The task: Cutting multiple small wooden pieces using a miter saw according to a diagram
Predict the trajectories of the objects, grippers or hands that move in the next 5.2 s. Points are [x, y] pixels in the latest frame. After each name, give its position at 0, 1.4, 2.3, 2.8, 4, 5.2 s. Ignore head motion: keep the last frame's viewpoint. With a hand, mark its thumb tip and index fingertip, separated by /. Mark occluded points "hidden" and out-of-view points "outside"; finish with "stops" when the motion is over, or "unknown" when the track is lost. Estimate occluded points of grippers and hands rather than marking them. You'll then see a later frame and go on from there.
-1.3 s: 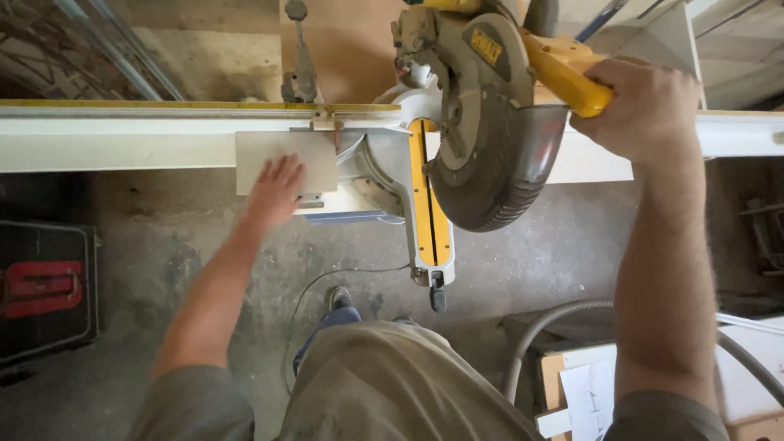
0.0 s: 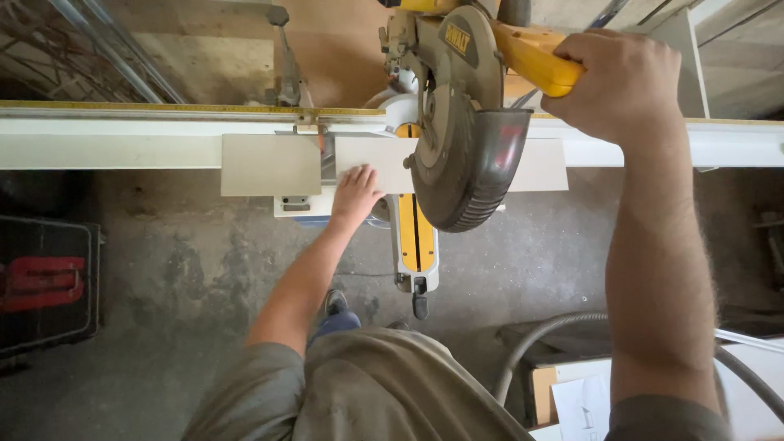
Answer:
yellow and grey miter saw head: [472, 116] [466, 139] [460, 142] [459, 140] [451, 134] [449, 131]
right hand: [561, 88]/[571, 74] [522, 138]/[550, 161] [503, 195]/[510, 198] [495, 198]/[501, 202] [473, 206]/[474, 200] [470, 203]/[470, 199]

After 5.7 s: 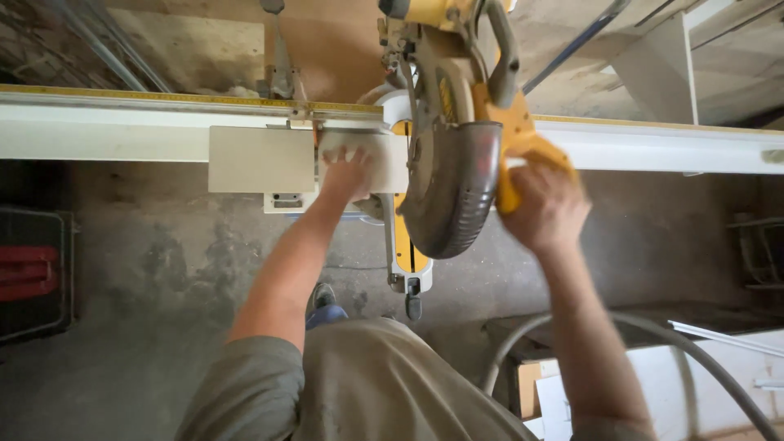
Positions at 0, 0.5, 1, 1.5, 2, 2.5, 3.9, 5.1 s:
yellow and grey miter saw head: [463, 141] [478, 121] [479, 120] [480, 126] [479, 128] [480, 125] [476, 144] [460, 145]
short beige board: [461, 169] [535, 179] [535, 179] [535, 179] [540, 176] [406, 169] [391, 171] [388, 168]
small beige wooden piece: hidden [369, 165] [257, 171] [265, 163] stops
left hand: [364, 197]/[371, 158] [370, 191]/[382, 168] [264, 207]/[272, 172] [267, 197]/[281, 164] [429, 210]/[449, 208] [397, 195]/[401, 174] [369, 198]/[372, 160] [369, 196]/[373, 163]
right hand: [514, 186]/[512, 180] [566, 97]/[576, 79] [565, 102]/[577, 80] [565, 107]/[576, 81] [560, 107]/[572, 83] [567, 96]/[574, 82] [530, 147]/[559, 162] [494, 204]/[504, 211]

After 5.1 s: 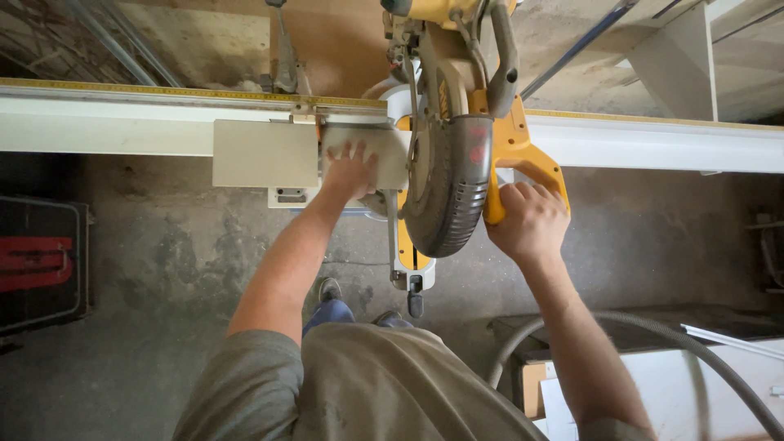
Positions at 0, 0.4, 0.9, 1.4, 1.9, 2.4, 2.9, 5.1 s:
left hand: [371, 188]/[375, 155] [373, 188]/[376, 156] [375, 187]/[377, 154] [371, 185]/[376, 153] [372, 184]/[376, 152] [371, 184]/[375, 153] [371, 186]/[374, 153] [261, 190]/[271, 171]
right hand: [494, 198]/[504, 206] [495, 206]/[503, 209] [492, 210]/[497, 211] [473, 207]/[474, 201] stops

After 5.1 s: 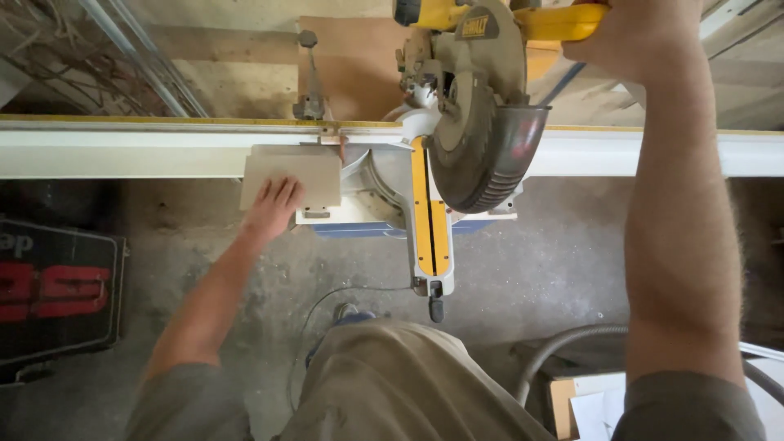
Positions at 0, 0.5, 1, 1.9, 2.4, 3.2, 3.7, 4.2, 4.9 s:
short beige board: hidden hidden hidden [416, 192] [378, 180] [620, 334] [617, 405] [682, 403] hidden
small beige wooden piece: [290, 181] [290, 171] [297, 175] [297, 175] [297, 175] [297, 175] [297, 175] [297, 175] [276, 175]
left hand: [290, 204]/[299, 185] [306, 200]/[307, 178] [402, 225]/[402, 214] [391, 213]/[384, 208] [357, 201]/[360, 202] [487, 300]/[483, 299] [478, 342]/[474, 346] [436, 323]/[425, 335] [237, 228]/[234, 231]

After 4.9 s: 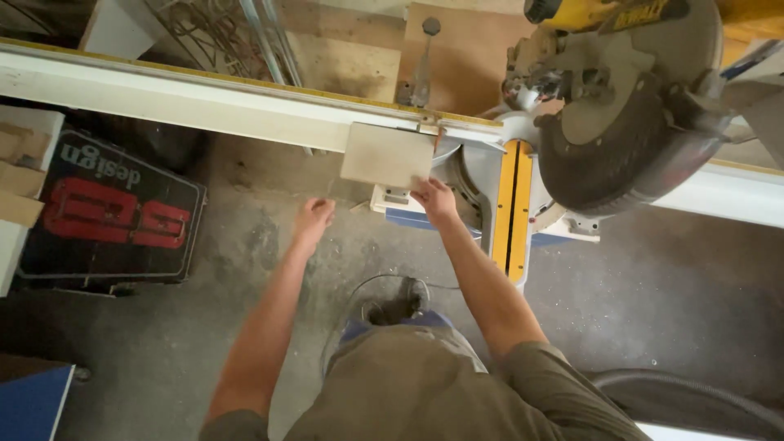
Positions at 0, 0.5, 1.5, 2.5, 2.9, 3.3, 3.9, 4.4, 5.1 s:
stack of small beige wooden pieces: hidden [346, 240] [372, 215] hidden hidden hidden hidden hidden hidden
left hand: [333, 201]/[327, 203] [326, 234]/[346, 231] [346, 201]/[338, 207] [258, 259]/[252, 237] outside outside outside outside outside
right hand: [414, 189]/[420, 176] [371, 241]/[371, 235] [406, 220]/[408, 217] [250, 231]/[239, 263] outside outside outside outside outside

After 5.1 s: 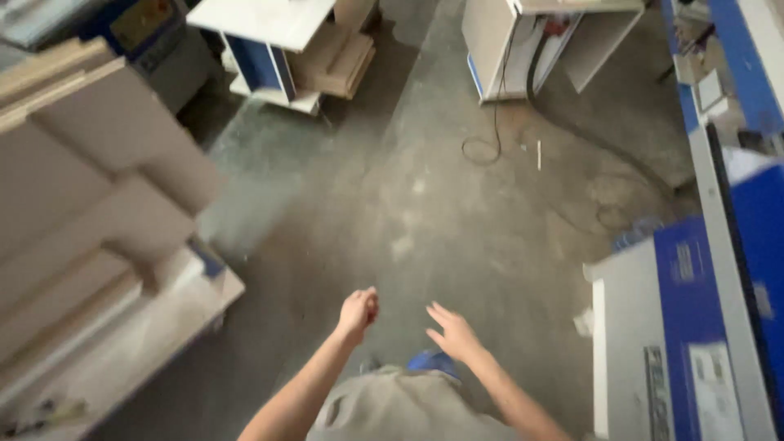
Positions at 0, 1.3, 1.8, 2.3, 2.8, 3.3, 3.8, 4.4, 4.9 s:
left hand: [377, 288]/[376, 296] outside outside outside outside outside outside outside outside
right hand: [429, 329]/[426, 307] outside outside outside outside outside outside outside outside

